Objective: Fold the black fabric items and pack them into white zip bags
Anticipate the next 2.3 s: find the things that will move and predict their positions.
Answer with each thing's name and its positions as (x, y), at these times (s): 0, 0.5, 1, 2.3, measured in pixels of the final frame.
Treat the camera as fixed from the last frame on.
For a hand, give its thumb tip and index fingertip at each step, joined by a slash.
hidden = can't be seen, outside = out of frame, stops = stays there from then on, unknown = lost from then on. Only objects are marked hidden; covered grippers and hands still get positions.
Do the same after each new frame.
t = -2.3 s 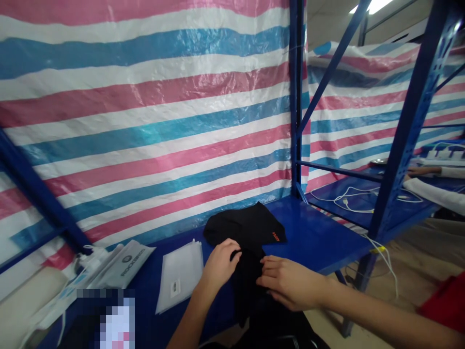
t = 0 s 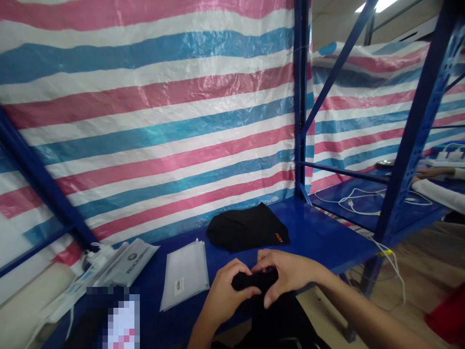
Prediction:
black fabric garment: (256, 282) (256, 274) (260, 269) (254, 265)
white zip bag: (185, 273) (185, 273) (185, 275) (224, 233)
left hand: (260, 291)/(253, 279) (204, 255)/(198, 258) (196, 261)/(197, 266) (221, 265)/(233, 240)
right hand: (265, 308)/(254, 281) (254, 278)/(268, 274) (256, 265)/(269, 268) (241, 273)/(257, 266)

